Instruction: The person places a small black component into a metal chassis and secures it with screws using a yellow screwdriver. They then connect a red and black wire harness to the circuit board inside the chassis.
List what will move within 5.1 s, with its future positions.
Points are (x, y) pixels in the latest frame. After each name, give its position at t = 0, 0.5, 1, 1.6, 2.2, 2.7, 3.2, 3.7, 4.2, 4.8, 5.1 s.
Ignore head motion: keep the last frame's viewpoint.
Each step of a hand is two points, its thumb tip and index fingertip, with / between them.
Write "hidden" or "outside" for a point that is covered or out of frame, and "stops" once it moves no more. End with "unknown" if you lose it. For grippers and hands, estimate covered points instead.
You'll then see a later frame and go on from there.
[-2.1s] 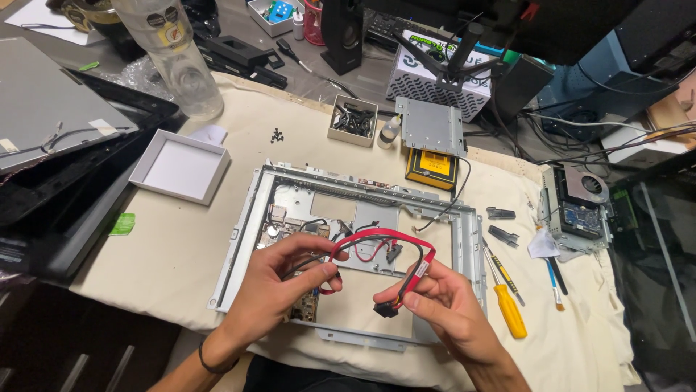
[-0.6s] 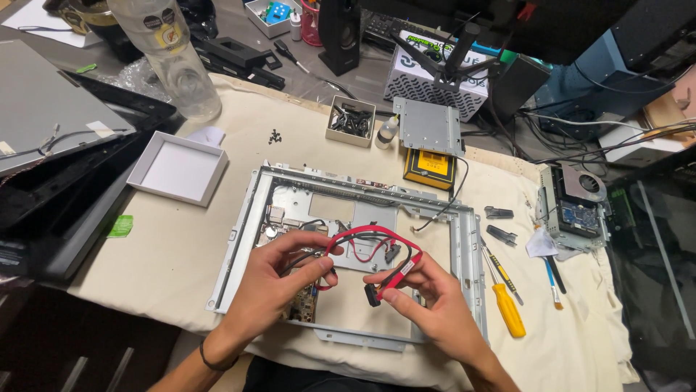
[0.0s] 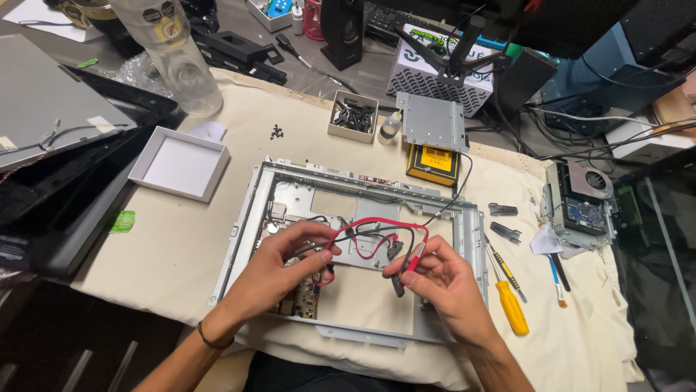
red and black wire harness: (374, 223) (377, 216) (373, 229) (365, 283) (365, 284) (360, 270) (357, 263) (356, 282) (358, 275) (336, 264) (331, 271)
left hand: (330, 257)/(337, 240) (321, 247)/(331, 244) (326, 247)/(334, 249) (341, 266)/(357, 269) (346, 293)/(364, 266) (354, 288)/(363, 278) (343, 265)/(346, 280) (350, 285)/(355, 289) (305, 237)/(305, 233) (302, 244)/(303, 240) (300, 246)/(301, 242)
right hand: (403, 275)/(414, 266) (433, 245)/(447, 236) (407, 256)/(428, 217) (356, 303)/(350, 288) (386, 285)/(370, 279) (387, 272)/(370, 262) (386, 273)/(363, 261) (363, 285)/(350, 268) (360, 315)/(360, 306) (334, 295)/(330, 282) (323, 290)/(323, 281)

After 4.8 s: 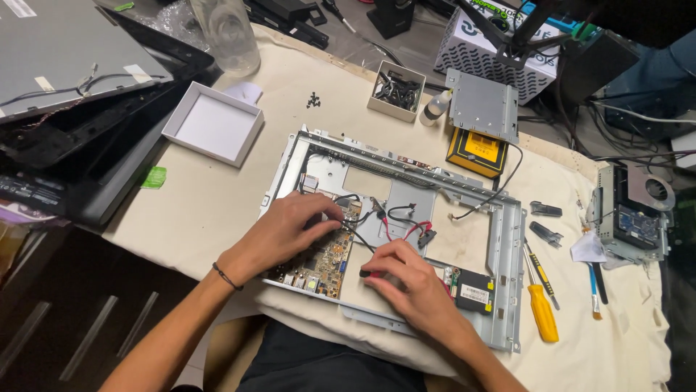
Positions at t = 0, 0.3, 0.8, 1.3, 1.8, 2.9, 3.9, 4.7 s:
red and black wire harness: (371, 250) (364, 257) (356, 242) (356, 243) (359, 243) (358, 251) (367, 247) (369, 247)
left hand: (338, 226)/(339, 221) (337, 227)/(337, 223) (334, 225)/(335, 223) (334, 225)/(334, 224) (335, 226)/(335, 224) (339, 255)/(351, 241) (341, 237)/(346, 231) (339, 237)/(347, 228)
right hand: (365, 282)/(363, 268) (354, 275)/(354, 266) (347, 273)/(345, 266) (347, 273)/(345, 267) (349, 275)/(345, 267) (367, 259)/(365, 240) (382, 251)/(376, 241) (386, 252)/(383, 244)

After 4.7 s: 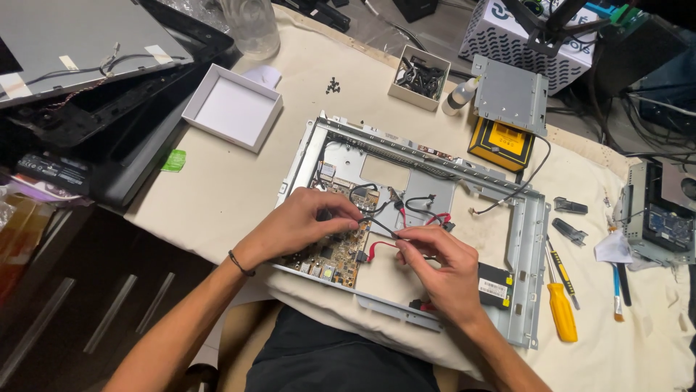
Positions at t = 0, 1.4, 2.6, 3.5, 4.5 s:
left hand: (356, 227)/(364, 219) (355, 247)/(373, 235) (355, 257)/(384, 242) stops
right hand: (403, 244)/(400, 236) (399, 243)/(391, 240) (399, 245)/(392, 239) (397, 245)/(390, 239) (386, 258)/(384, 248)

